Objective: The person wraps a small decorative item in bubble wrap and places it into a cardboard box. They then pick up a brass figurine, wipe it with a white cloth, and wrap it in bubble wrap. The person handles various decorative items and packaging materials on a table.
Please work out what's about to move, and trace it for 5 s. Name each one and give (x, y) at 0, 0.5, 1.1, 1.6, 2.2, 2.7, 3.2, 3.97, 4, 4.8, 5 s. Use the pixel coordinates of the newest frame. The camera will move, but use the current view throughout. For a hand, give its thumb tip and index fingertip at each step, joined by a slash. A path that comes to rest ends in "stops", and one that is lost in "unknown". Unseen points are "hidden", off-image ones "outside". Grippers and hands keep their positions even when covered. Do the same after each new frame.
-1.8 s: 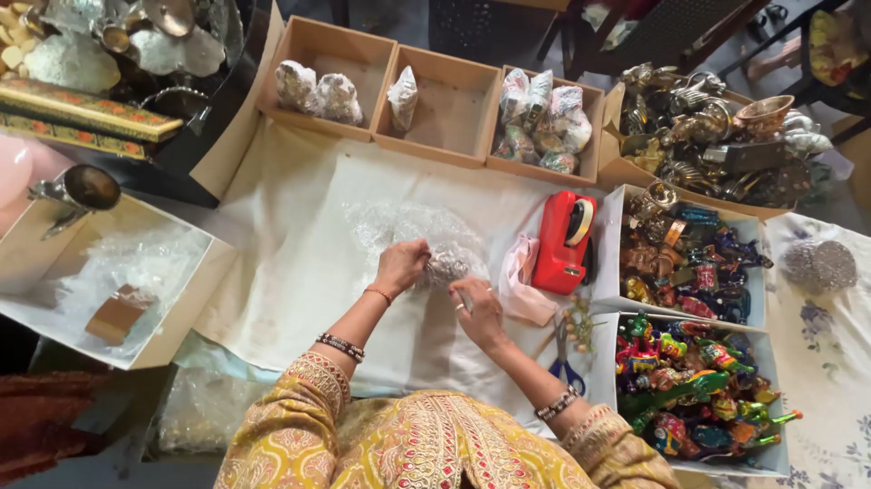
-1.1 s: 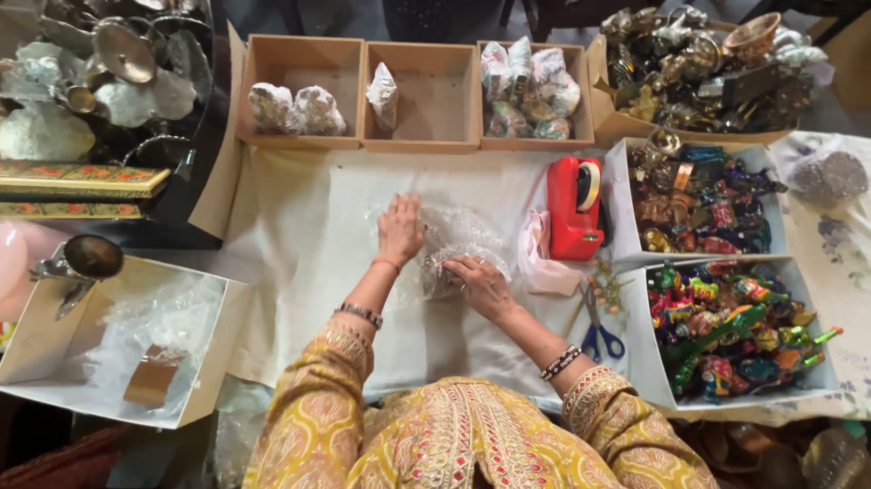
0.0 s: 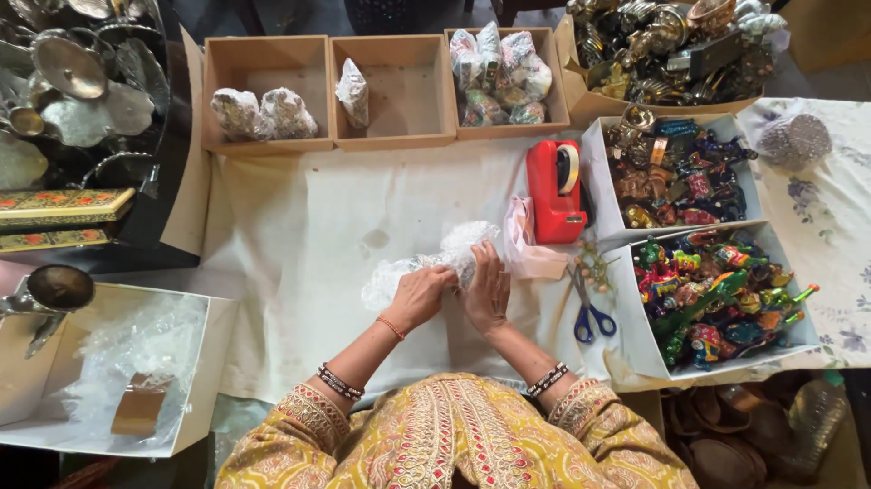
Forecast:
clear bubble wrap around a small ornament: (435, 266) (428, 272) (430, 270) (429, 267) (452, 264) (455, 263) (462, 258) (451, 247) stops
left hand: (444, 287)/(454, 286) (438, 294)/(448, 292) (443, 299)/(452, 287) (390, 308)/(393, 307) (417, 271)/(421, 274) (418, 273)/(419, 236) (445, 278)/(447, 249) (440, 273)/(427, 243) (437, 271)/(422, 243) (424, 273)/(429, 261) (427, 279)/(430, 265)
right hand: (456, 282)/(476, 247) (460, 279)/(449, 261) (473, 277)/(463, 260) (457, 278)/(435, 251) (458, 278)/(436, 251) (456, 278)/(437, 253) (471, 285)/(462, 259) (452, 281)/(455, 256) (451, 280)/(453, 254) (441, 295)/(449, 263) (441, 283)/(446, 266)

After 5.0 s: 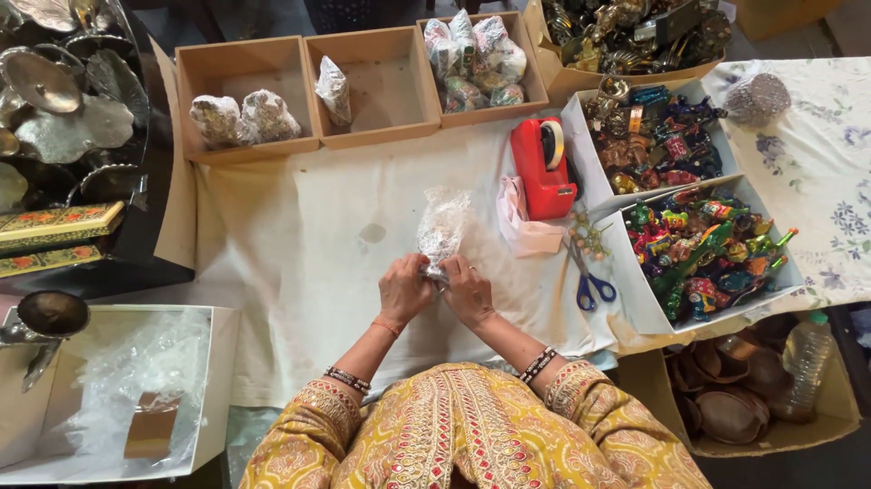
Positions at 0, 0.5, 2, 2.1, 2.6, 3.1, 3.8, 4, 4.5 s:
clear bubble wrap around a small ornament: (441, 238) (440, 235) (437, 236) (435, 245) (433, 251) (434, 256) (433, 256) stops
left hand: (424, 278)/(425, 263) (424, 275)/(424, 272) (426, 281)/(440, 261) (425, 282)/(438, 262) (424, 278)/(434, 243) (423, 276)/(434, 257) (426, 281)/(432, 267) (422, 284)/(430, 275) (425, 282)/(430, 274)
right hand: (438, 280)/(441, 263) (451, 284)/(449, 267) (439, 218)/(439, 207) (439, 226)/(434, 220) (452, 271)/(438, 255) (448, 260)/(448, 250) (445, 268)/(441, 264) (456, 280)/(444, 266) (449, 282)/(437, 266)

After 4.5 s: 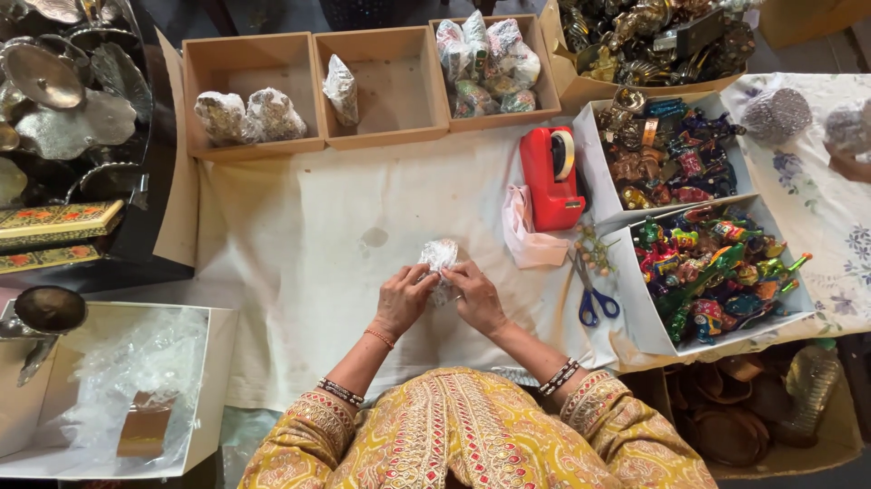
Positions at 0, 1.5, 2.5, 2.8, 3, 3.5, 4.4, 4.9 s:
left hand: (430, 285)/(435, 277) (427, 275)/(423, 250) (424, 259)/(419, 246) (429, 274)/(420, 250) (430, 266)/(422, 252) (429, 264)/(420, 256) stops
right hand: (454, 285)/(443, 269) (437, 264)/(438, 240) (453, 267)/(449, 251) (442, 269)/(443, 255) (445, 259)/(443, 254) (432, 267)/(434, 240) (591, 193)/(593, 195) (568, 186)/(569, 193)

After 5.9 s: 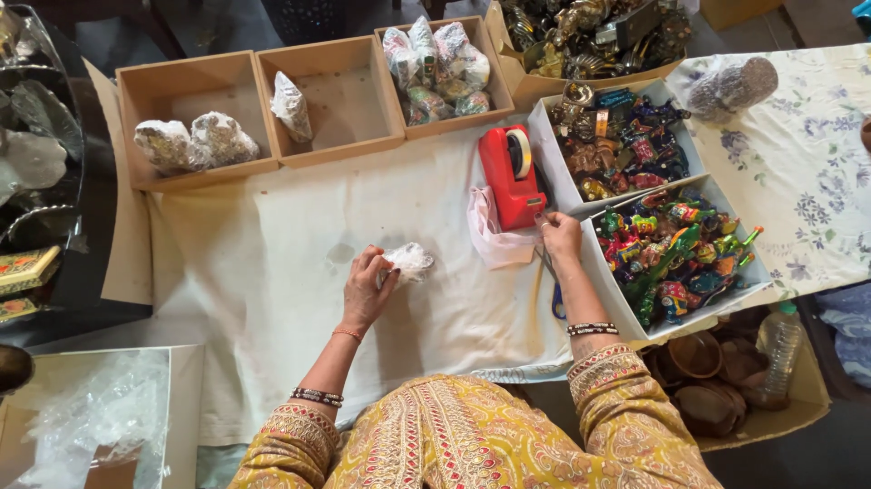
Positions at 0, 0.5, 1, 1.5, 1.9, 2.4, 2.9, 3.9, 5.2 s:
clear bubble wrap around a small ornament: (407, 262) (405, 263) (403, 260) (405, 262) (408, 262) (406, 263) (405, 263) (389, 254) (389, 282)
left hand: (395, 272)/(387, 268) (391, 273)/(386, 267) (389, 273)/(391, 257) (390, 280)/(393, 264) (389, 276)/(392, 263) (393, 284)/(393, 264) (390, 284)/(391, 264) (384, 273)/(372, 249) (369, 277)/(401, 282)
right hand: (536, 212)/(537, 218) (492, 248)/(486, 239) (397, 260)/(401, 271) (399, 267)/(407, 282) (399, 272)/(410, 293) (400, 277)/(410, 287) (405, 287)/(415, 298) (426, 288)/(432, 296) (403, 286)/(410, 258)

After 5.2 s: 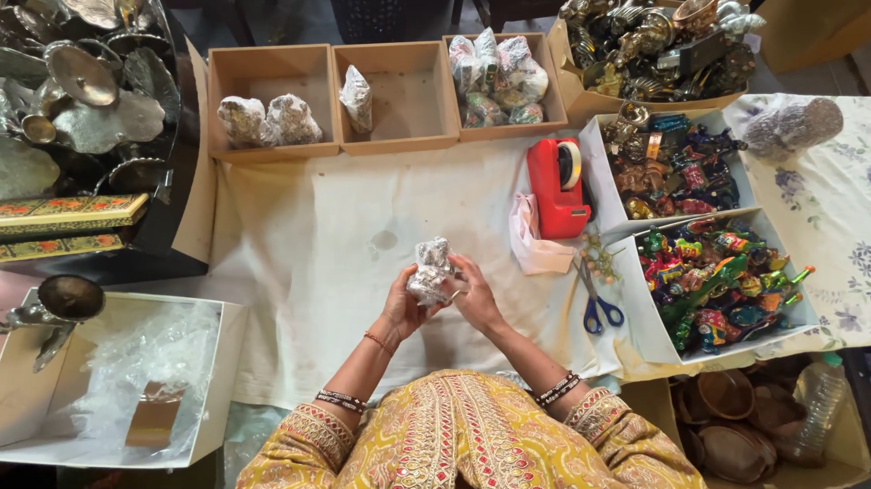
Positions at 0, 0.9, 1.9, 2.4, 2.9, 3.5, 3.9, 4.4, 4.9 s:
clear bubble wrap around a small ornament: (431, 272) (447, 259) (437, 243) (407, 245) (376, 249) (357, 244) (351, 241) (395, 259) (458, 264)
left hand: (414, 264)/(442, 274) (440, 260)/(427, 244) (447, 283)/(436, 248) (406, 258)/(399, 244) (357, 257)/(371, 257) (341, 255)/(358, 251) (343, 261)/(352, 257) (391, 282)/(391, 272) (421, 283)/(434, 264)
right hand: (446, 276)/(454, 251) (452, 259)/(454, 253) (444, 254)/(451, 247) (432, 256)/(434, 250) (463, 271)/(458, 276) (461, 268)/(459, 278) (458, 272)/(456, 280) (449, 267)/(426, 259) (479, 245)/(451, 251)

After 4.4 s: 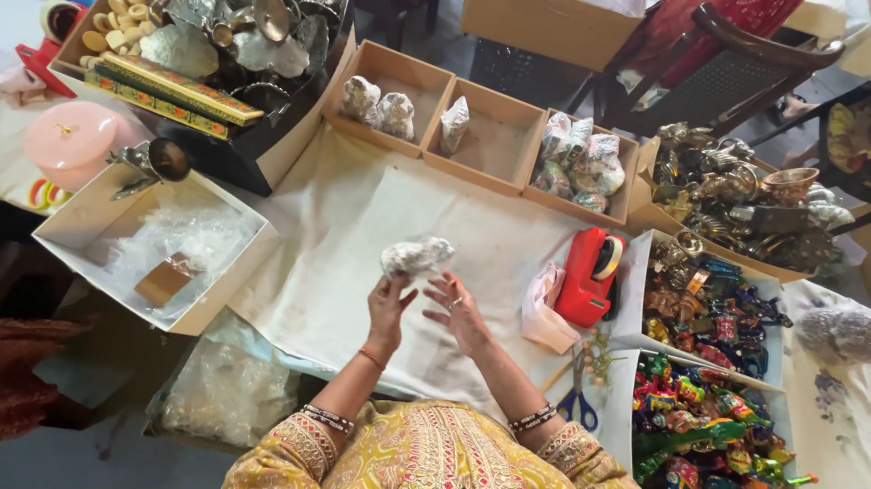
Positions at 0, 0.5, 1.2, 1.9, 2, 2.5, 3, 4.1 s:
clear bubble wrap around a small ornament: (415, 258) (463, 286) (445, 250) (457, 89) (451, 82) (435, 88) (434, 70) (434, 70)
left hand: (401, 276)/(406, 269) (424, 286)/(444, 279) (418, 256)/(430, 262) (371, 227)/(367, 200) stops
right hand: (455, 288)/(441, 274) (489, 278)/(464, 276) (458, 245)/(454, 244) (467, 83)/(473, 80) (456, 78)/(465, 75) (432, 89)/(443, 73) (398, 82)/(412, 64) (365, 97)/(379, 73)

